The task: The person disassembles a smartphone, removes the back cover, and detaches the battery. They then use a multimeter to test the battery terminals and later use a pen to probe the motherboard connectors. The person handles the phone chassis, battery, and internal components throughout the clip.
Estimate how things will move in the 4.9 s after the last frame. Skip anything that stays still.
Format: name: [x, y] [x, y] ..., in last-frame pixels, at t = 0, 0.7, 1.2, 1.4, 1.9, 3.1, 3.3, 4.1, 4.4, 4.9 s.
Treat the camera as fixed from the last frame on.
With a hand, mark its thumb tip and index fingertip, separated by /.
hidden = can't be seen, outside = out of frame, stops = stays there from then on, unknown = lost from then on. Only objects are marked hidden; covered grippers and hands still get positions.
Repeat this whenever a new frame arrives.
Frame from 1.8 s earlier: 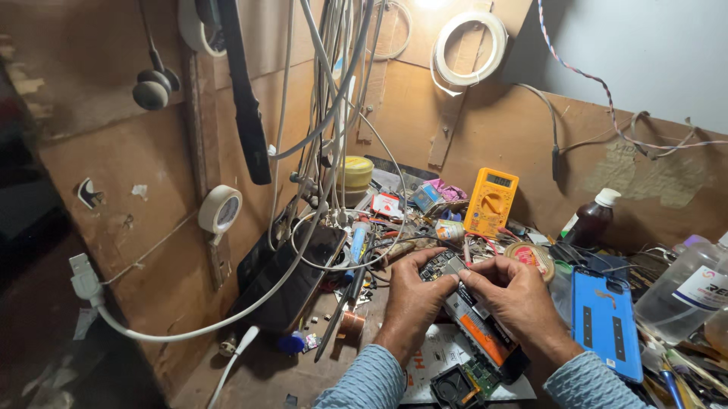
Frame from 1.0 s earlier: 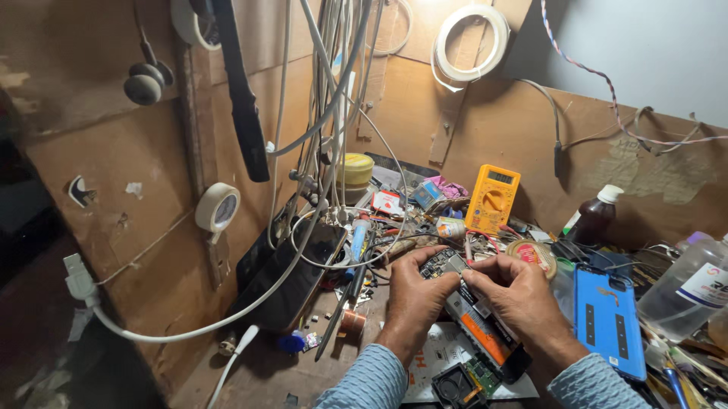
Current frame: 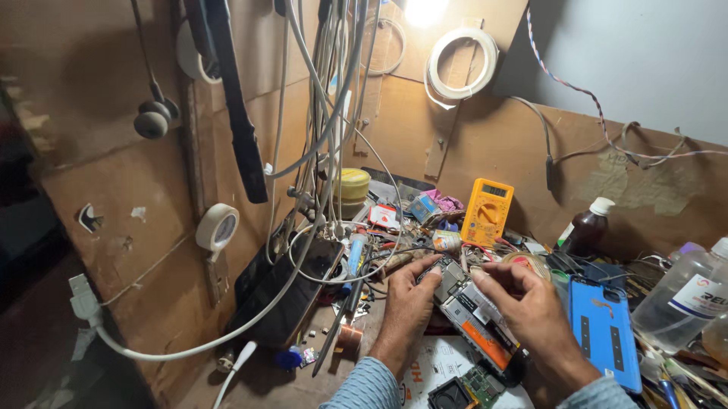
opened smartphone chassis with battery: [475, 320] [468, 288] [441, 303] [436, 312] [426, 328] [418, 342] [417, 344] [420, 348] [418, 350] [419, 339]
black motherboard cover plate: hidden hidden [493, 319] [493, 319] [493, 319] [482, 321] [484, 321] [583, 345] [593, 351] [593, 351]
left hand: [439, 267]/[446, 256] [450, 277]/[454, 269] [427, 271]/[432, 269] [428, 283]/[434, 276] [423, 291]/[430, 282] [413, 301]/[402, 288] [412, 301]/[405, 289] [420, 310]/[421, 298] [419, 310]/[414, 295] [413, 306]/[417, 305]
right hand: [480, 280]/[480, 274] [449, 307]/[487, 259] [617, 325]/[622, 325] [619, 350]/[619, 345] [575, 369]/[582, 366] [489, 321]/[506, 333] [500, 316]/[508, 340] [607, 346]/[634, 356] [498, 334]/[496, 333] [503, 323]/[507, 319]

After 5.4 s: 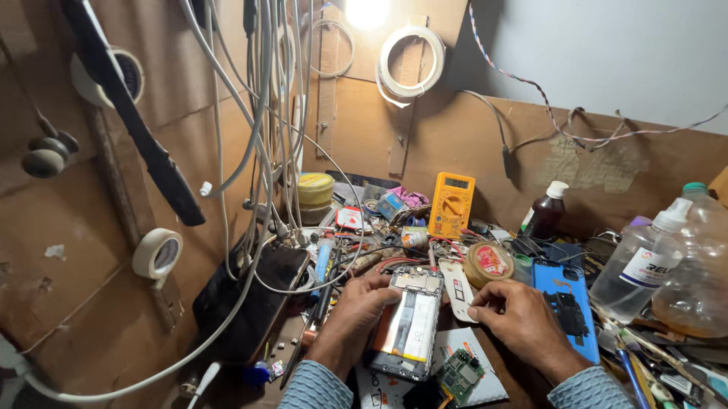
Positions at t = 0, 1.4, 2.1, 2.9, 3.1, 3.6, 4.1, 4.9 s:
opened smartphone chassis with battery: [407, 323] [417, 335] [416, 339] [419, 340] [419, 341] [420, 341] [424, 337] [416, 341]
left hand: [397, 295]/[400, 288] [416, 303]/[426, 295] [421, 304]/[427, 293] [422, 306]/[428, 294] [422, 306]/[429, 295] [422, 308]/[430, 297] [423, 307]/[430, 297] [417, 310]/[423, 300]
right hand: [469, 310]/[478, 305] [422, 283]/[428, 281] [419, 294]/[424, 291] [425, 291]/[423, 291] [425, 295]/[426, 291] [422, 298]/[427, 290] [445, 278]/[441, 274] [631, 353]/[642, 353]

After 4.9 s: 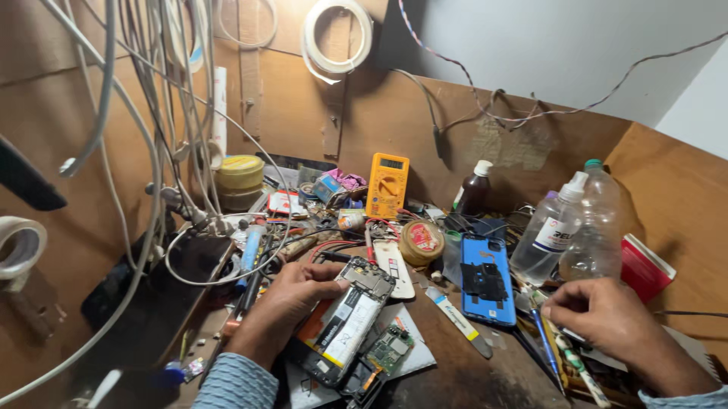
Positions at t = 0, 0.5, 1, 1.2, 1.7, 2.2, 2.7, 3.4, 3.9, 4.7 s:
blue pen-shaped screwdriver: [545, 343] [545, 343] [545, 343] [544, 315] [434, 254] [342, 243] stops
right hand: [543, 312]/[553, 311] [550, 331]/[560, 330] [535, 338]/[562, 328] [549, 328]/[578, 328] [457, 250]/[457, 235] [376, 246]/[391, 210] [376, 250]/[391, 215] [376, 250]/[390, 216] [375, 252]/[389, 217] [372, 253]/[370, 243]

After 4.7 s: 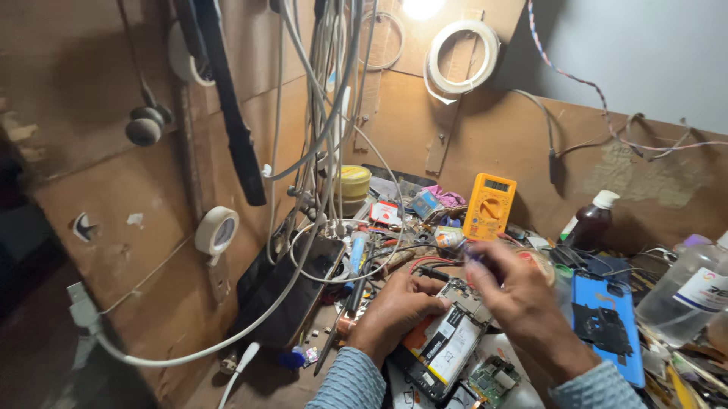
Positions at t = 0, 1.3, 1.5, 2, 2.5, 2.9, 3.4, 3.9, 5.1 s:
blue pen-shaped screwdriver: [473, 265] [549, 307] [568, 365] [573, 366] [573, 374] [568, 378] [583, 373] [574, 370] [587, 375]
right hand: [472, 272]/[469, 262] [529, 321]/[543, 319] [551, 377]/[561, 367] [547, 373]/[564, 375] [547, 384]/[559, 378] [549, 389]/[558, 376] [558, 381]/[565, 381] [547, 378]/[571, 384] [560, 381]/[577, 392]

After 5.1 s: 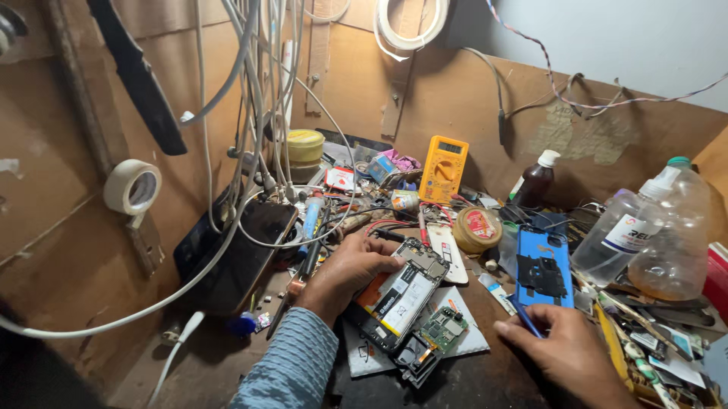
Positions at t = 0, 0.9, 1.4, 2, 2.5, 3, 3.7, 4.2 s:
blue pen-shaped screwdriver: [526, 318] [474, 239] [422, 237] [419, 242] [427, 241] [480, 215] [455, 241] [453, 246]
right hand: [502, 326]/[517, 334] [458, 248]/[453, 251] [413, 248]/[411, 244] [410, 254]/[407, 249] [411, 251]/[406, 241] [467, 212]/[453, 204] [450, 243]/[468, 214] [450, 248]/[464, 221]

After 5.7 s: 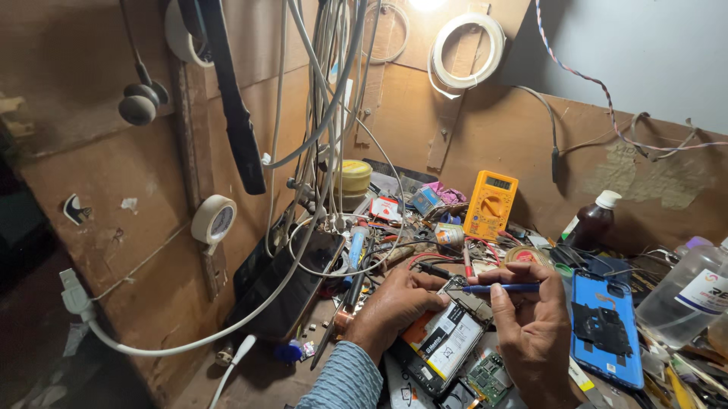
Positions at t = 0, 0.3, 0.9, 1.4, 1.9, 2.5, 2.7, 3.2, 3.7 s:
blue pen-shaped screwdriver: [500, 289] [499, 287] [482, 270] [477, 260] [473, 253] stops
left hand: [444, 302]/[444, 287] [445, 301]/[445, 287] [445, 303]/[452, 290] [445, 304]/[452, 290] [444, 305]/[454, 283] [446, 304]/[456, 294] [443, 305]/[453, 292] [444, 303]/[454, 288] [441, 303]/[446, 270]
right hand: [497, 290]/[509, 266] [495, 288]/[506, 266] [477, 267]/[486, 253] [468, 258]/[478, 244] [461, 253]/[472, 243] [453, 256]/[465, 240] stops

